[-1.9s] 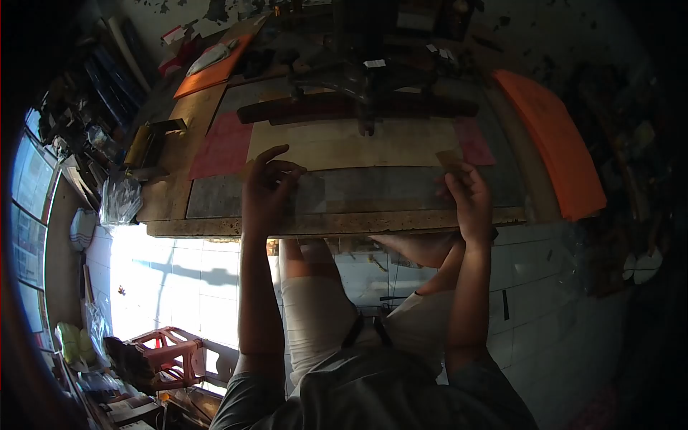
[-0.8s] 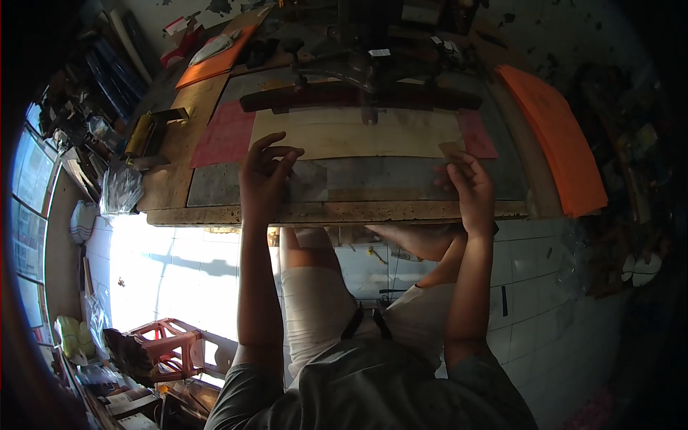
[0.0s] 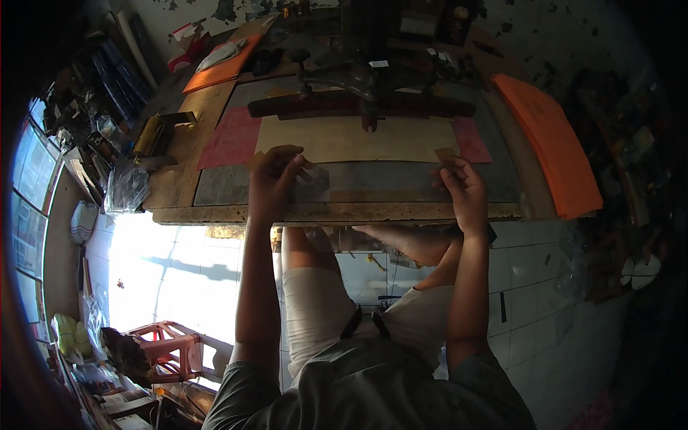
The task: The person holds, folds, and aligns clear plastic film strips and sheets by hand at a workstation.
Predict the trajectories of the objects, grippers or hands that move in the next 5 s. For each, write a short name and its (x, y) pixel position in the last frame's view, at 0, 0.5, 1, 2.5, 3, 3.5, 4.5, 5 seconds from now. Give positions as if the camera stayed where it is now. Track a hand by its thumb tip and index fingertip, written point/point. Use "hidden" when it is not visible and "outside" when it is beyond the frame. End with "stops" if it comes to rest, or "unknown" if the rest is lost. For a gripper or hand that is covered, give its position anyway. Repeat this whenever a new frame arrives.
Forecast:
clear plastic sheet with folded edge: (370, 181) (384, 39) outside outside (417, 110) (352, 185) (357, 186) (360, 183)
bundle of translucent plastic sleeves: (126, 186) (126, 186) (126, 186) (126, 186) (126, 186) (126, 186) (129, 192) (102, 202)
left hand: (301, 160)/(298, 147) outside/(251, 3) unknown
right hand: (445, 170)/(443, 159) (530, 20)/(515, 20) unknown

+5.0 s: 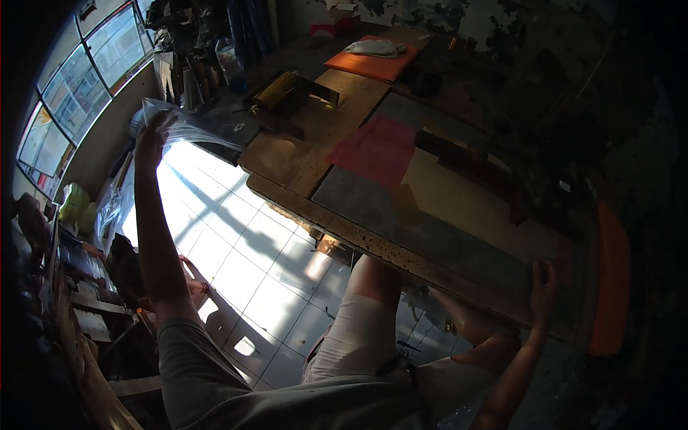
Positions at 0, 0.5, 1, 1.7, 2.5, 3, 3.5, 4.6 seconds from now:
clear plastic sheet with folded edge: (473, 258) (472, 258) (473, 256) (497, 267) (499, 267) (502, 269) stops
bundle of translucent plastic sleeves: (188, 127) (219, 54) (286, 88) (301, 95) stops
left hand: (158, 118)/(167, 111) (206, 3)/outside (247, 72)/(231, 76) (468, 228)/(461, 202) (455, 219)/(469, 209) (451, 225)/(473, 197) (452, 226)/(463, 198) (449, 224)/(463, 197)
right hand: (538, 264)/(538, 265) (539, 265)/(542, 263) (540, 266)/(540, 266) (555, 266)/(552, 266) (552, 269)/(554, 259) (553, 272)/(560, 261) (558, 276)/(568, 262) (557, 276)/(569, 262)

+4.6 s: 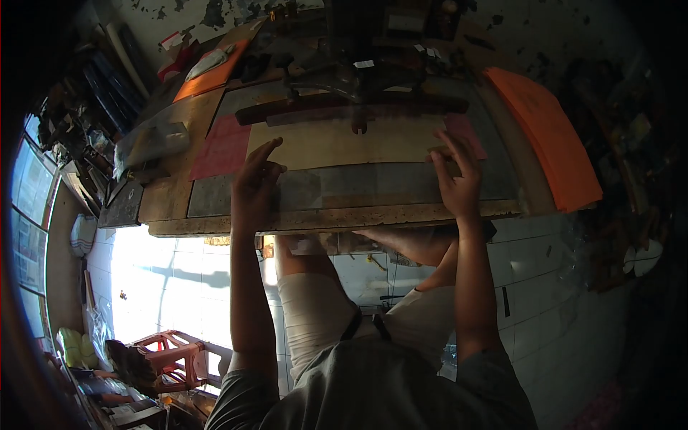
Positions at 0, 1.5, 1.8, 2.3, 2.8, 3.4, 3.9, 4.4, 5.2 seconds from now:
clear plastic sheet with folded edge: (360, 181) (353, 231) (334, 240) (313, 262) (311, 280) (360, 265) (365, 273) (361, 269) (370, 250)
left hand: (277, 171)/(276, 141) (310, 213)/(312, 207) (269, 226)/(277, 221) (258, 249)/(264, 245) (254, 266)/(267, 250) (297, 250)/(301, 247) (295, 240)/(291, 234) (300, 240)/(295, 217) (300, 239)/(294, 216)
right hand: (437, 153)/(439, 131) (404, 233)/(415, 202) (417, 260)/(420, 242) (492, 249)/(480, 250) (488, 252)/(475, 257) (428, 252)/(425, 246) (436, 249)/(447, 222) (433, 245)/(440, 215) (433, 233)/(442, 207)

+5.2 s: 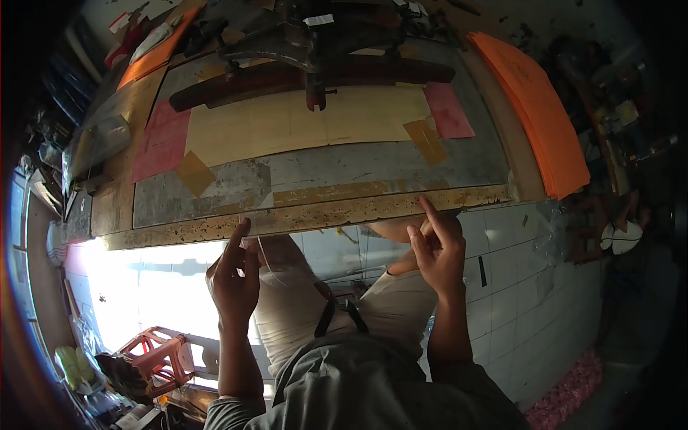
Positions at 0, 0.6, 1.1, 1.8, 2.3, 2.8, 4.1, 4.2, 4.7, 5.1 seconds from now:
clear plastic sheet with folded edge: (335, 256) (330, 262) (329, 266) hidden hidden outside outside outside outside outside

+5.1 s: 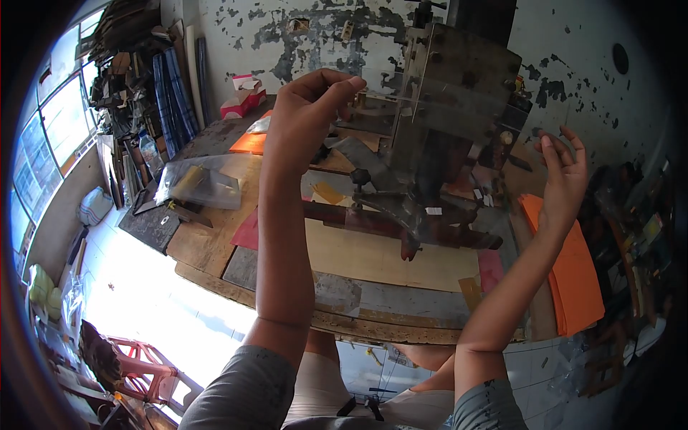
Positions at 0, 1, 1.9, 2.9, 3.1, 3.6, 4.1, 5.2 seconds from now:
clear plastic sheet with folded edge: (432, 167) (434, 159) (430, 151) (438, 152) (440, 153) (454, 170) (474, 210) (476, 215)
left hand: (358, 82)/(357, 91) (350, 72)/(351, 76) (311, 63)/(314, 62) (310, 60)/(316, 60) (315, 61)/(323, 60) (374, 85)/(371, 82) (465, 171)/(467, 160) (466, 173)/(470, 166)
right hand: (546, 137)/(558, 128) (550, 137)/(561, 125) (557, 145)/(555, 124) (561, 145)/(564, 129) (562, 144)/(566, 129) (570, 141)/(575, 132) (533, 160)/(539, 151) (509, 180)/(519, 171)

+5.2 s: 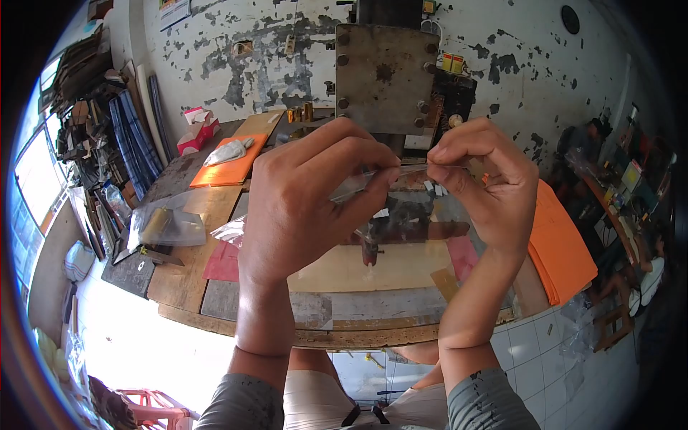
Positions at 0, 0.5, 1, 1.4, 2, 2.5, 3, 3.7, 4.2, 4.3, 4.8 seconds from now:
clear plastic sheet with folded edge: (398, 215) (391, 209) (372, 183) (383, 198) (406, 172) (370, 165) (354, 159) (349, 155) stops
left hand: (379, 174)/(378, 166) (368, 168)/(361, 157) (331, 120)/(330, 110) (387, 137)/(370, 99) (349, 173)/(344, 159) (269, 119)/(261, 98) (247, 101)/(233, 89) (241, 96)/(225, 86) (238, 92)/(219, 84) stops
right hand: (433, 169)/(441, 158) (471, 133)/(474, 123) (495, 108)/(512, 88) (416, 151)/(420, 135) (492, 114)/(490, 111) (470, 118)/(466, 116) (459, 113)/(454, 113) (455, 99)/(451, 96) stops

